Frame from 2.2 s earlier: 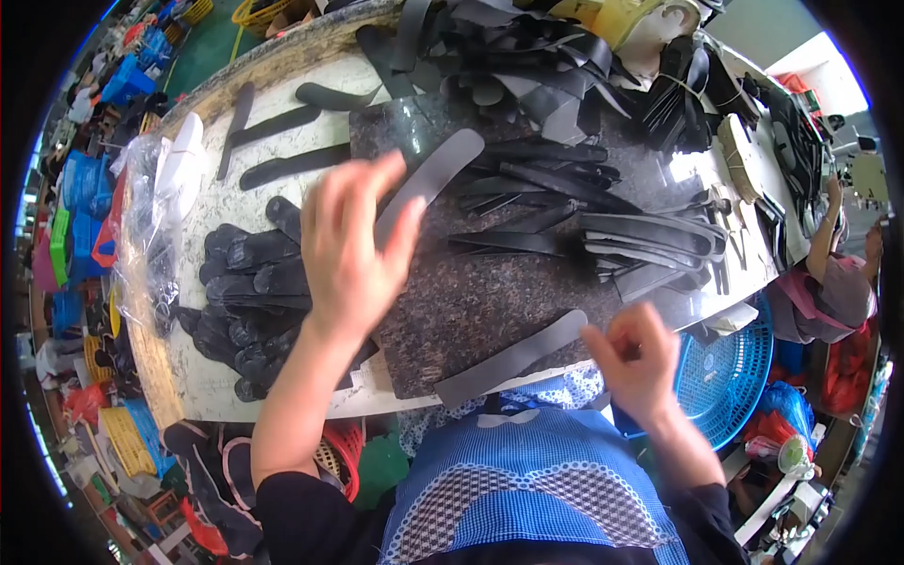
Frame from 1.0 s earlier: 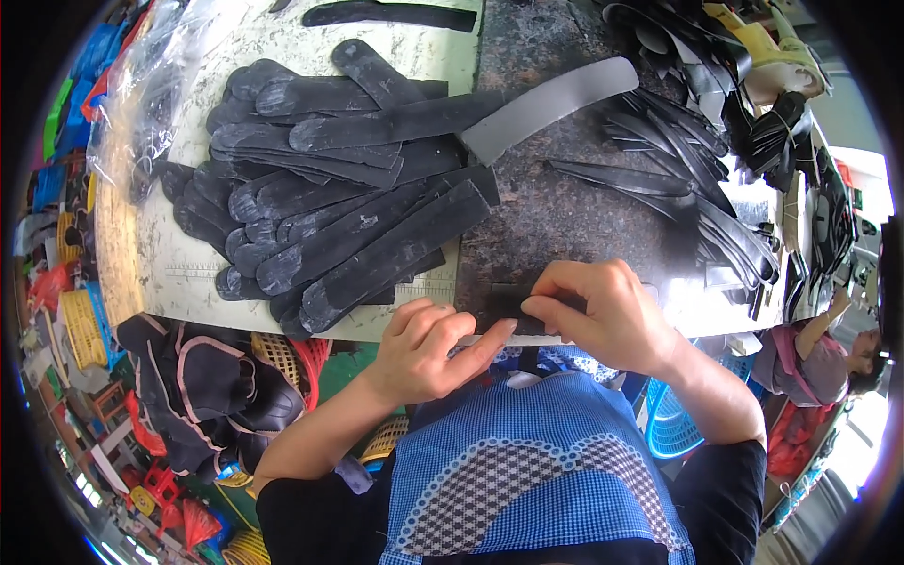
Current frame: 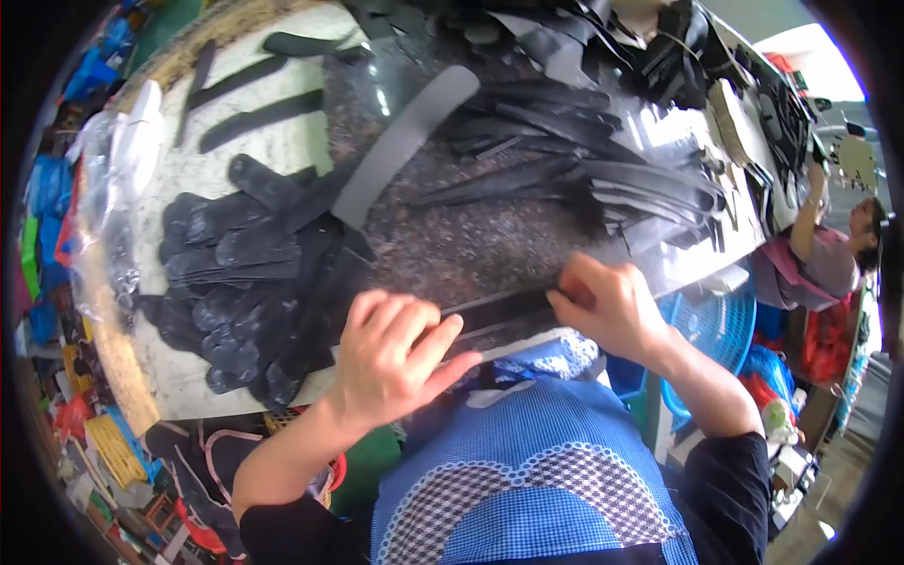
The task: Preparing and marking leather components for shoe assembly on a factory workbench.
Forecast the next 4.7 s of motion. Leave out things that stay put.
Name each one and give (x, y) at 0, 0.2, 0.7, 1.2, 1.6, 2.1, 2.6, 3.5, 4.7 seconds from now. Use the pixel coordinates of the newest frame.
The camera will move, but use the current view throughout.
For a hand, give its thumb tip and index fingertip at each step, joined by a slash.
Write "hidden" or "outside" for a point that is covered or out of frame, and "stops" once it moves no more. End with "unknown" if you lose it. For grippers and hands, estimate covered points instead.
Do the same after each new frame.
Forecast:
gray leather strip: (497, 321) (612, 208) hidden hidden hidden hidden hidden hidden hidden
narrow black strip: (494, 309) (614, 201) hidden hidden hidden hidden hidden hidden hidden
gray leather strip: (400, 138) (400, 138) (517, 263) (507, 288) (507, 288) (507, 288) (507, 288) (531, 309) hidden
narrow black strip: hidden hidden hidden hidden hidden (570, 224) (475, 320) (525, 307) hidden
gray leather strip: hidden hidden hidden (397, 72) (399, 228) (417, 240) stops
left hand: (459, 346)/(450, 318) (396, 212)/(372, 177) (464, 318)/(465, 301) (404, 266)/(350, 208) (357, 201)/(312, 173) (454, 376)/(453, 352) (440, 369)/(452, 351) (455, 320)/(445, 271) (455, 360)/(451, 326)
right hand: (561, 302)/(578, 292) (677, 236)/(696, 240) (521, 44)/(517, 26) (389, 21)/(380, 26) (470, 125)/(484, 114) (568, 228)/(562, 216) (477, 329)/(487, 319) (603, 293)/(621, 285) (486, 303)/(492, 301)

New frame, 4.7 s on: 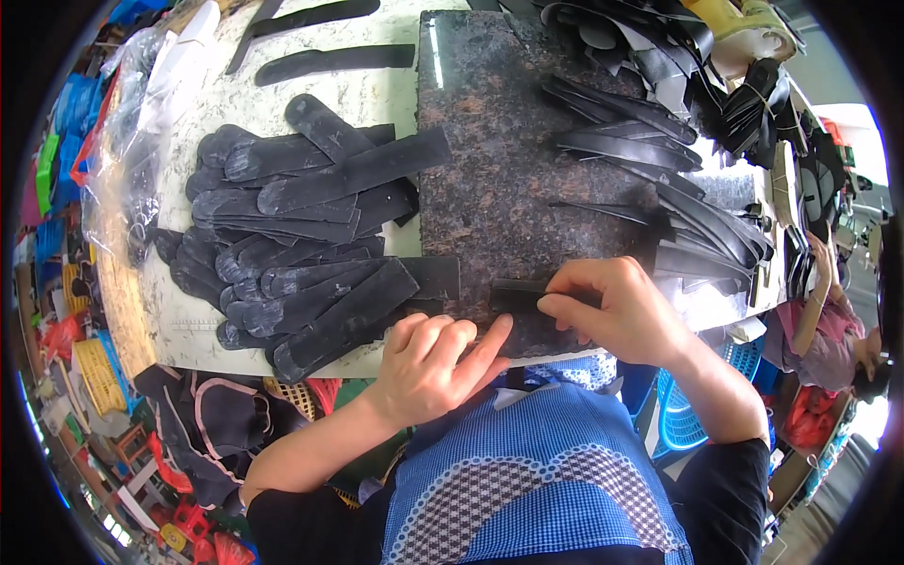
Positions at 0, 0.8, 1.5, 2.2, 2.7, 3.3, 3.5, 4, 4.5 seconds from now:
gray leather strip: (528, 287) (568, 291) (706, 214) hidden hidden hidden hidden hidden hidden
narrow black strip: (534, 302) (563, 297) (705, 218) hidden hidden hidden hidden hidden hidden
gray leather strip: hidden hidden hidden hidden outside outside (802, 83) (594, 299) (594, 299)
left hand: (498, 358)/(506, 324) (516, 347)/(529, 310) (586, 174)/(599, 134) (558, 87)/(543, 19) outside outside (563, 10)/(581, 8) (489, 40)/(513, 19) (549, 40)/(541, 22)
right hand: (549, 310)/(552, 307) (628, 307)/(630, 319) (755, 258)/(771, 272) outside outside (757, 13)/(743, 3) (829, 87)/(821, 80) (549, 206)/(556, 165) outside

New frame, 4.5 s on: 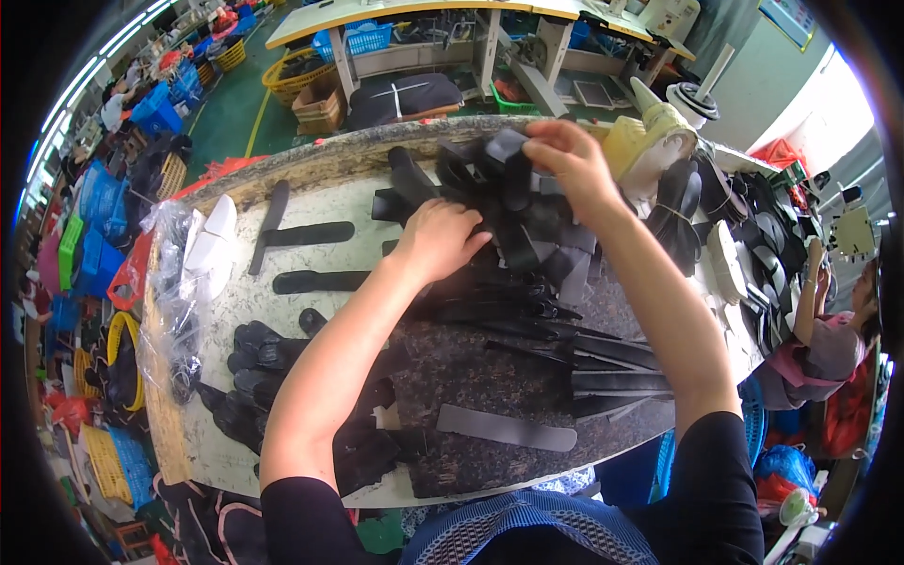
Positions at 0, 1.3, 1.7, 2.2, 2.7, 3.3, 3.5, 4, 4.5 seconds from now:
gray leather strip: (508, 155) (475, 413) stops
gray leather strip: hidden hidden (630, 166) (547, 259) (670, 362) (550, 493) (522, 476) (504, 457) (482, 466)
left hand: (482, 237)/(475, 220) (489, 205)/(493, 206) (484, 232)/(494, 213) (526, 280)/(528, 288) (490, 468)/(487, 435) (506, 500)/(514, 484) (487, 509)/(500, 494) (474, 488)/(477, 475) (452, 455)/(440, 430)
right hand: (526, 147)/(526, 130) (581, 218)/(589, 215) (647, 200)/(648, 191) (588, 277)/(581, 274) (674, 321)/(653, 300) (524, 473)/(522, 458) (519, 472)/(518, 455) (527, 440)/(529, 430) (442, 416)/(437, 408)

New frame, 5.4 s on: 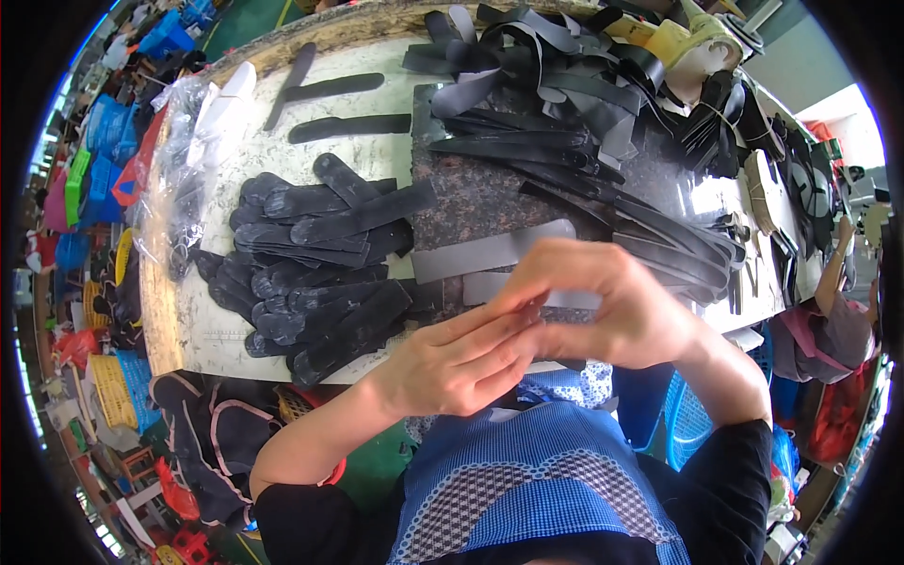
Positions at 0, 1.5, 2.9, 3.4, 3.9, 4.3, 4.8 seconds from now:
gray leather strip: (500, 343) (500, 343) (525, 328) (673, 284) stops
narrow black strip: hidden (473, 347) (525, 330) (673, 286) stops
narrow black strip: hidden hidden hidden hidden hidden (523, 413) (509, 331)
left hand: (510, 360)/(521, 352) (448, 384)/(465, 369) (517, 397)/(538, 354) (523, 374)/(530, 318) (462, 379)/(470, 362) (483, 425)/(494, 399) (457, 371)/(468, 351)
right hand: (527, 333)/(519, 307) (488, 349)/(495, 344) (572, 337)/(596, 333) (714, 217)/(733, 234) (488, 132)/(498, 129) (511, 414)/(518, 396) (509, 328)/(519, 325)

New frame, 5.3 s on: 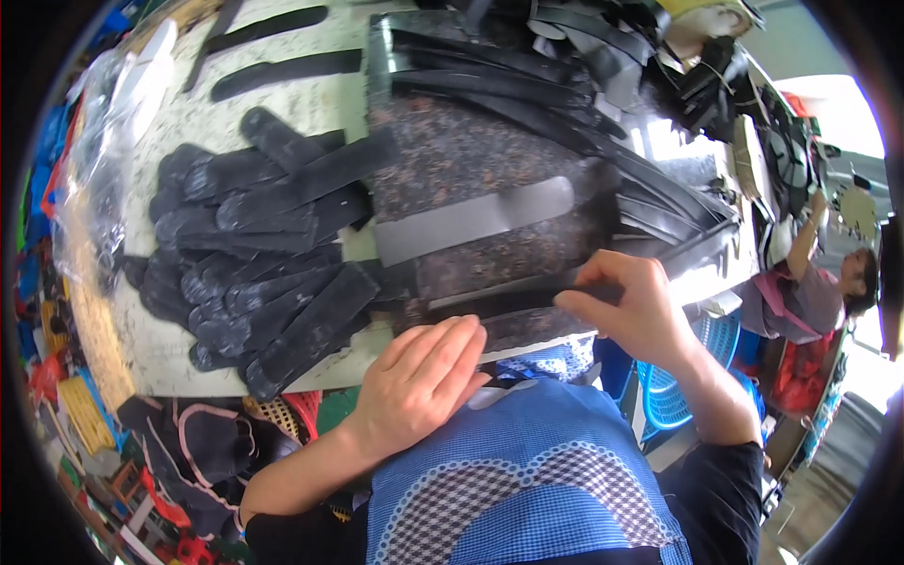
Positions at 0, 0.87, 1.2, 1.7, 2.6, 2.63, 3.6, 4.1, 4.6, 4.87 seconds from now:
gray leather strip: (511, 291) (672, 224) hidden hidden hidden hidden hidden hidden hidden hidden
gray leather strip: (475, 219) (493, 208) (548, 227) (571, 289) (552, 284) (552, 284) (558, 281) (692, 212) hidden hidden
narrow black strip: (511, 301) (671, 226) hidden hidden hidden hidden hidden hidden hidden hidden
narrow black strip: hidden hidden hidden hidden (573, 297) (555, 312) (545, 291) (688, 216) hidden hidden
stack of layered leather strips: (671, 205) (671, 205) (678, 190) (701, 174) stops
left hand: (477, 376)/(482, 332) (438, 245)/(445, 219) (465, 264)/(478, 254) (523, 323)/(538, 303) (478, 335)/(499, 314) (478, 336)/(499, 315) (486, 327)/(515, 303) (468, 125)/(496, 92) (511, 139)/(523, 95) (609, 83)/(619, 42)
right hand: (561, 301)/(578, 292) (719, 246)/(744, 239) (638, 230)/(652, 189) (540, 137)/(548, 113) (579, 273)/(587, 271) (564, 295)/(572, 289) (603, 280)/(610, 282) (739, 220)/(756, 232) (641, 9)/(647, 6) (632, 7)/(647, 17)

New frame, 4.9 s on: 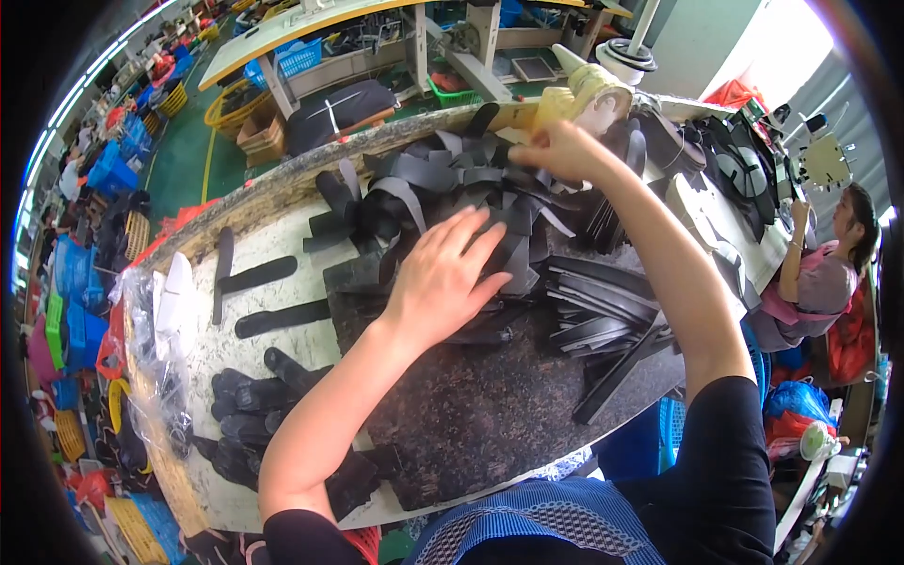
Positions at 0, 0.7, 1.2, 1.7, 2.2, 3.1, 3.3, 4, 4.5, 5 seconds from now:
gray leather strip: hidden (504, 244) (449, 414) (477, 402) stops
dark leather strip: hidden hidden (535, 151) (574, 132) (523, 151) (454, 329) (371, 352) (406, 452) (386, 348) (353, 318)
dark leather strip: hidden hidden hidden hidden hidden (438, 226) (427, 211) (404, 342) (485, 406) (440, 458)
left hand: (502, 269)/(498, 228) (467, 237)/(481, 218) (393, 412)/(427, 392) (535, 226)/(534, 192) (501, 180)/(501, 175) (462, 272)/(456, 256) (379, 315)/(374, 300) (380, 343)/(395, 373) (308, 286)/(331, 318) (294, 266)/(320, 296)
right hand: (517, 158)/(538, 152) (540, 264)/(534, 244) (542, 148)/(557, 163) (576, 120)/(583, 132) (571, 242)/(560, 232) (495, 255)/(510, 212) (465, 252)/(479, 241) (424, 366)/(446, 361) (491, 429)/(513, 420) (506, 508)/(512, 497)

